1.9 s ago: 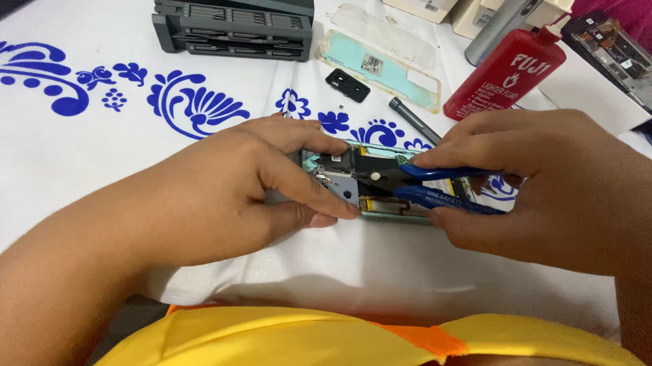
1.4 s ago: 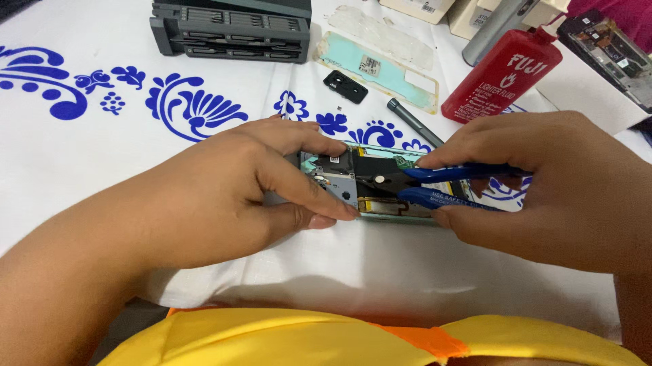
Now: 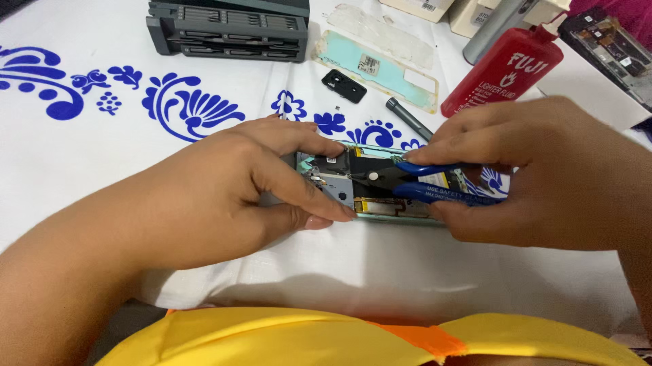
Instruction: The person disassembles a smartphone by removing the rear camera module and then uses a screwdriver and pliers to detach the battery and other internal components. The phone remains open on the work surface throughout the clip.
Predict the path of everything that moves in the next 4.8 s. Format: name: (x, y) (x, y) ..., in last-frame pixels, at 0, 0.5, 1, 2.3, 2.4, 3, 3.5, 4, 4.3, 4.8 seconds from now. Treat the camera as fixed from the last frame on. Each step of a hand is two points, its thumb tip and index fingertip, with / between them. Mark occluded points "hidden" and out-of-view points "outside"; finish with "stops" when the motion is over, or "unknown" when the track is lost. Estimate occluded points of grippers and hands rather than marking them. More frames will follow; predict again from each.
blue-handled cutting pliers: (416, 181) (418, 182) (407, 114) (420, 111) (419, 112) (440, 160) (428, 204) (428, 207) (490, 134) (497, 193)
left hand: (304, 225)/(346, 217) (306, 224)/(346, 215) (307, 224)/(348, 216) (347, 115)/(353, 96) (354, 114)/(358, 97) (322, 120)/(317, 94) (336, 238)/(330, 144) (336, 213)/(328, 140) (346, 210)/(326, 147) (343, 221)/(330, 139)
right hand: (452, 218)/(423, 164) (439, 211)/(417, 168) (410, 148)/(409, 104) (423, 152)/(424, 102) (424, 152)/(426, 103) (452, 195)/(430, 144) (460, 244)/(428, 182) (457, 246)/(424, 186) (488, 161)/(496, 124) (463, 146)/(461, 128)

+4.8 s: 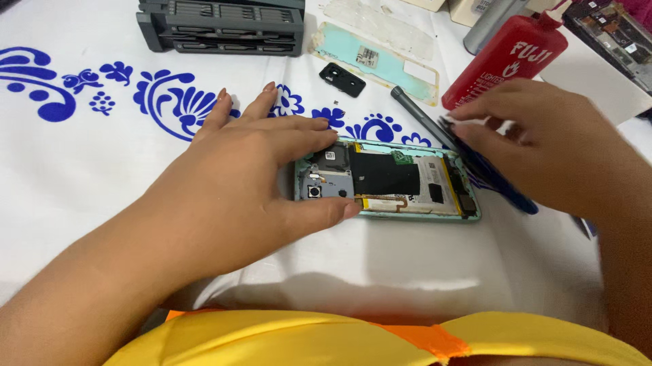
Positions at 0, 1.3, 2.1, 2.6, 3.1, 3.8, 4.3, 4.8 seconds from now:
dark gray precision screwdriver: (436, 129) (455, 82) (451, 91) (453, 91) (436, 86) (438, 89) (465, 77) (470, 84)
right hand: (463, 136)/(460, 117) (423, 127)/outside (433, 131)/outside (425, 136)/outside (388, 140)/outside (410, 160)/outside (448, 108)/outside (456, 101)/(494, 23)

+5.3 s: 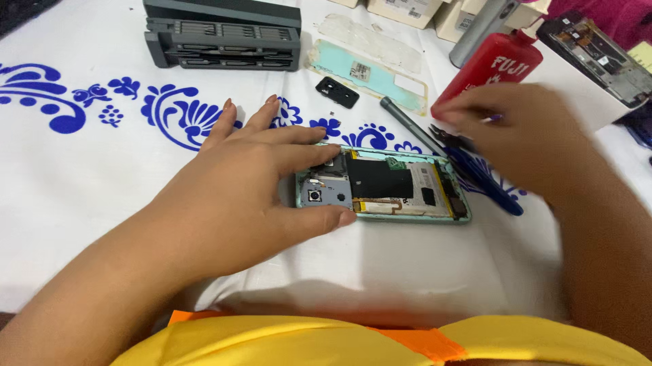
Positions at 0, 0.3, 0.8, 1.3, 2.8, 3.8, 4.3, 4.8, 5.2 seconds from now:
blue-handled cutting pliers: (477, 171) (477, 163) (494, 169) (428, 213) (426, 210) (421, 215) (409, 144) (407, 134) (480, 133)
left hand: (341, 222)/(333, 148) (339, 229)/(335, 149) (338, 232)/(333, 151) (339, 232)/(332, 153) (341, 232)/(334, 153) (338, 228)/(334, 151) (346, 219)/(324, 137) (354, 109)/(328, 118) (340, 119)/(334, 111)
right hand: (449, 120)/(451, 110) (476, 183)/(497, 151) (502, 203)/(483, 148) (463, 259)/(436, 188) (463, 252)/(430, 186) (439, 259)/(427, 200) (407, 179)/(414, 134) (400, 184)/(410, 120) (469, 185)/(498, 129)

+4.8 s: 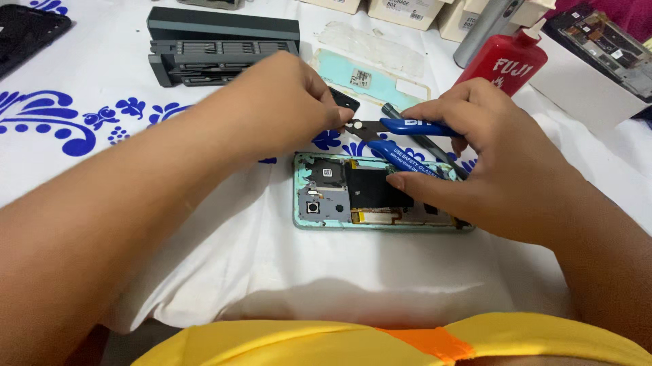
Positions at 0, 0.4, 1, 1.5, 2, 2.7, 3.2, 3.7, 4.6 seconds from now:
blue-handled cutting pliers: (402, 140) (481, 136) (505, 173) (505, 179) (505, 186) stops
dark gray precision screwdriver: (428, 144) (428, 144) (428, 144) (434, 146) (542, 101) (534, 95) (531, 98) (526, 99) (522, 97)
left hand: (351, 116)/(327, 126) (339, 126)/(334, 118) (375, 255)/(372, 154) (371, 243)/(377, 162) (407, 222)/(413, 184) (405, 223)/(409, 181) (376, 167)/(376, 85) (290, 241)/(296, 136) (293, 240)/(295, 134)
right hand: (400, 190)/(409, 125) (474, 188)/(502, 130) (487, 200)/(525, 155) (457, 168)/(452, 157) (504, 144)/(551, 72) (485, 134)/(609, 28) (485, 141)/(622, 31) (466, 142)/(580, 55) (474, 129)/(572, 42)

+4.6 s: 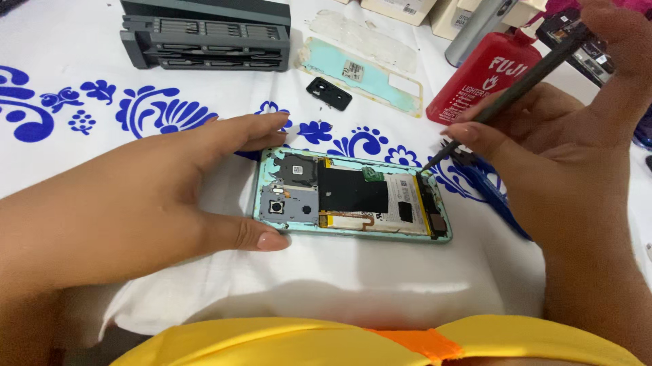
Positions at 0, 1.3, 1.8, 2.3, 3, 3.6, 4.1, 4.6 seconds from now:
dark gray precision screwdriver: (509, 97) (536, 92) (530, 93) (522, 90) (517, 92) (524, 95) (537, 93) (536, 97)
left hand: (268, 239)/(274, 127) (337, 222)/(330, 136) (390, 265)/(398, 157) (384, 258)/(399, 118) (389, 264)/(403, 77) (386, 263)/(398, 93) (396, 259)/(390, 135) (396, 257)/(385, 153)
right hand: (460, 128)/(564, 39) (458, 119)/(575, 28) (474, 131)/(580, 11) (461, 145)/(589, 19) (464, 125)/(580, 4) (466, 137)/(590, 33) (491, 126)/(611, 31) (476, 128)/(589, 35)

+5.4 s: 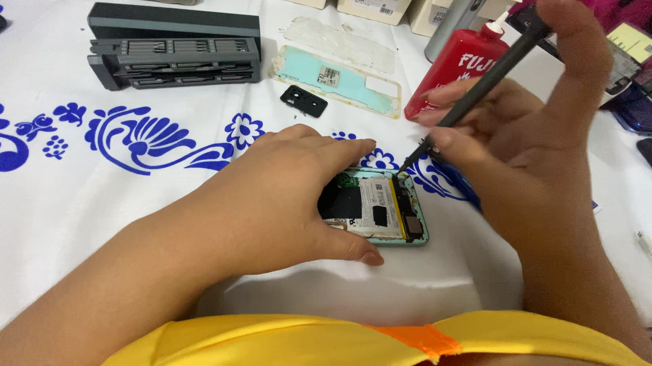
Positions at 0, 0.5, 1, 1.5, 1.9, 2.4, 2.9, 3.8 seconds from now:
dark gray precision screwdriver: (474, 96) (473, 98) (471, 99) (460, 98) (466, 98) (498, 88) (501, 84) (484, 111)
left hand: (368, 264)/(364, 148) (369, 266)/(366, 147) (368, 266)/(364, 147) (367, 266)/(363, 148) (368, 266)/(364, 150) (381, 242)/(369, 156) (350, 148)/(340, 142) (364, 257)/(362, 169)
right hand: (438, 139)/(537, 34) (425, 136)/(528, 26) (425, 132)/(529, 23) (434, 132)/(515, 24) (433, 133)/(526, 37) (464, 110)/(591, 13) (479, 104)/(589, 10) (442, 139)/(538, 38)

